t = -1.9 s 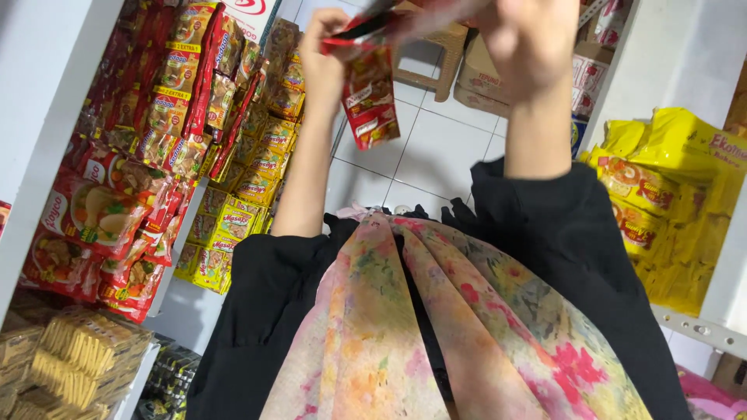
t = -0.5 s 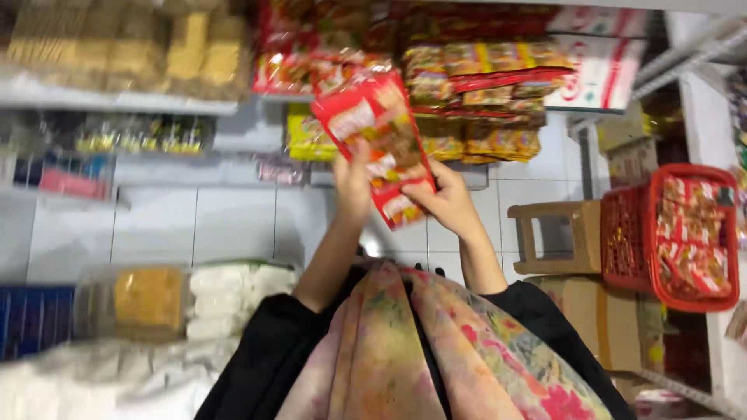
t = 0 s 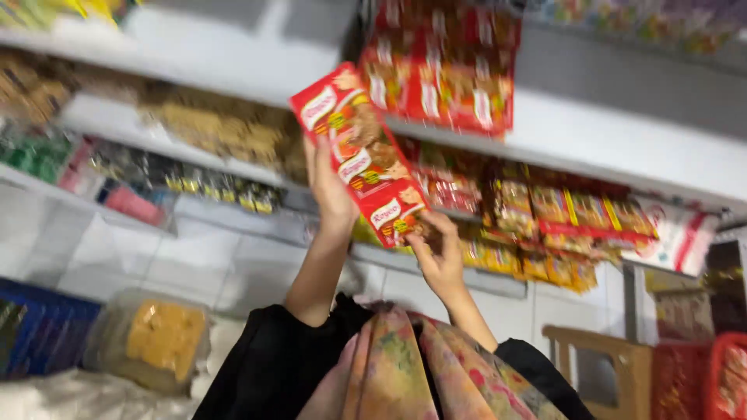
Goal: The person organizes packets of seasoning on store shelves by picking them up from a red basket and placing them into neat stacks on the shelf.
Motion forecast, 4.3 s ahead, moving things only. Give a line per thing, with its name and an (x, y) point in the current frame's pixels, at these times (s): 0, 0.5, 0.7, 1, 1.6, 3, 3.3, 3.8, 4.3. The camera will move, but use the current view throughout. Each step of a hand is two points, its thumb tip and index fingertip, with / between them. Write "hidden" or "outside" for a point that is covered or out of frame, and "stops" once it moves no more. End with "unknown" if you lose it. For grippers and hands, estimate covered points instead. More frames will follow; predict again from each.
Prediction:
red Royco seasoning sachet strip: (364, 157) (396, 33) (398, 26) (408, 5) hidden hidden hidden hidden hidden
left hand: (318, 138)/(322, 113) (402, 50)/(397, 13) (394, 57)/(386, 15) (423, 86)/(433, 41) (562, 316)/(593, 307) (718, 367)/(725, 354) (703, 352)/(702, 339) (720, 348)/(701, 341) outside
right hand: (407, 232)/(423, 208) (391, 92)/(404, 65) (392, 91)/(404, 68) (423, 127)/(428, 107) (635, 386)/(644, 380) (692, 387)/(693, 385) (724, 366)/(716, 370) (739, 371)/(727, 367) outside

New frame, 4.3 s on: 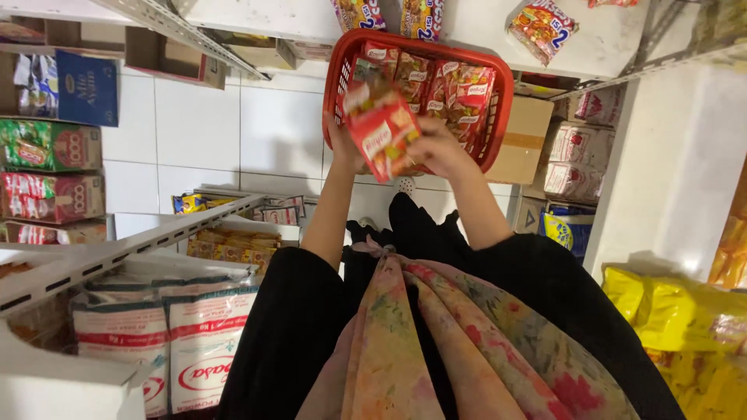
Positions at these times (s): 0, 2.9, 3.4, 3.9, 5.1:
red Royco seasoning sachet strip: (379, 126) (471, 344) (535, 325) (543, 401) outside
left hand: (330, 112)/(362, 104) (495, 327)/(506, 302) (507, 272)/(517, 262) unknown

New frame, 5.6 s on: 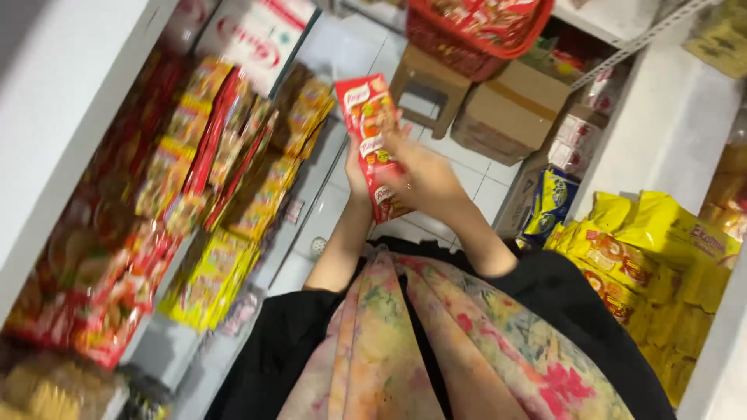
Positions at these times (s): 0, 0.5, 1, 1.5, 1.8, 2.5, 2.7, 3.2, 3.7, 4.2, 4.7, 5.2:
red Royco seasoning sachet strip: (373, 146) (47, 284) outside outside outside hidden hidden hidden hidden hidden hidden hidden
left hand: (351, 136)/(382, 114) (14, 310)/(37, 239) outside outside outside (331, 202)/(337, 179) (397, 196)/(407, 178) (452, 153)/(463, 140) (440, 28)/(445, 21) (438, 12)/(429, 1) (431, 4)/(428, 1) outside
right hand: (380, 185)/(384, 147) (214, 295)/(179, 283) outside outside outside (351, 180)/(348, 169) (422, 173)/(418, 162) (474, 153)/(474, 141) (472, 24)/(474, 13) outside (469, 5)/outside outside/(461, 9)

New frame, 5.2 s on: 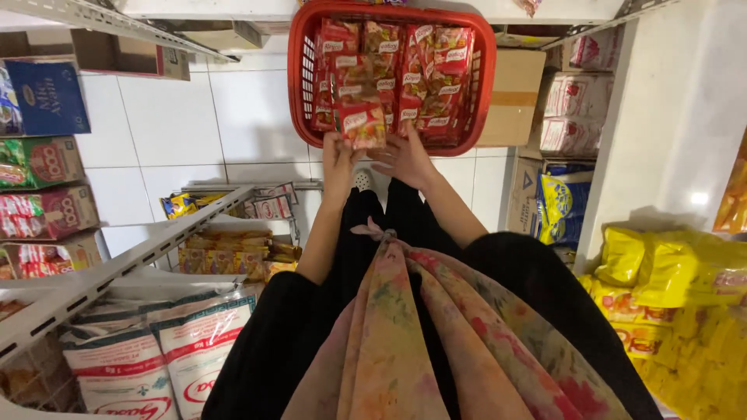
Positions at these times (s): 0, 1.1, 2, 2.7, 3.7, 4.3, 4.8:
red Royco seasoning sachet strip: (357, 107) (489, 199) (487, 261) (546, 349) (501, 390) outside outside
left hand: (349, 143)/(348, 142) (491, 239)/(487, 210) (492, 249)/(529, 237) outside outside outside outside
right hand: (408, 124)/(382, 135) (488, 231)/(527, 213) (546, 296)/(625, 304) (491, 319)/(533, 294) outside outside unknown

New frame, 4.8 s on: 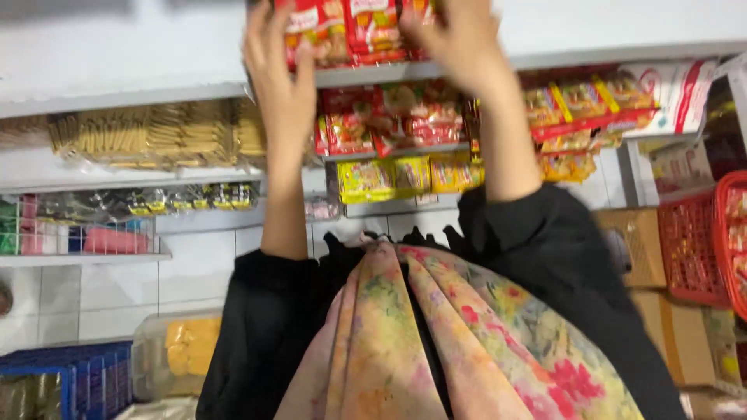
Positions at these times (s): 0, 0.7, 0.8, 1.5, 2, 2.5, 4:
red Royco seasoning sachet strip: (520, 78) (443, 11) (449, 13) hidden hidden hidden hidden
left hand: (305, 41)/(290, 11) (315, 52)/(304, 16) (315, 54)/(306, 19) (538, 210)/(552, 198) (716, 309)/(730, 310) (732, 343)/(741, 349) outside

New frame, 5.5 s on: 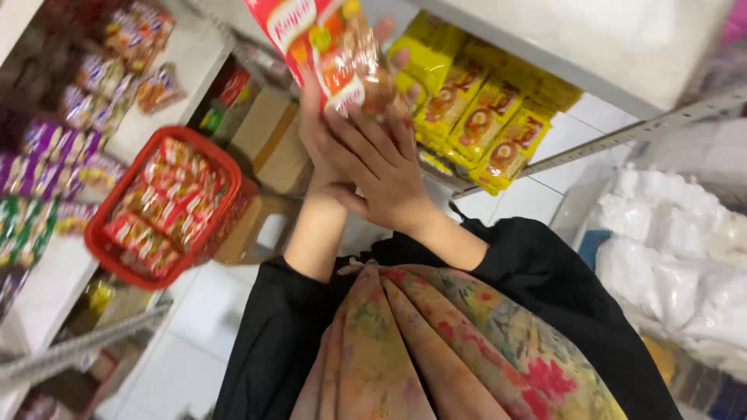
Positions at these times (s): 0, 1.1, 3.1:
red Royco seasoning sachet strip: (333, 52) outside outside
left hand: (301, 81)/(346, 35) outside outside
right hand: (338, 190)/(336, 146) outside outside

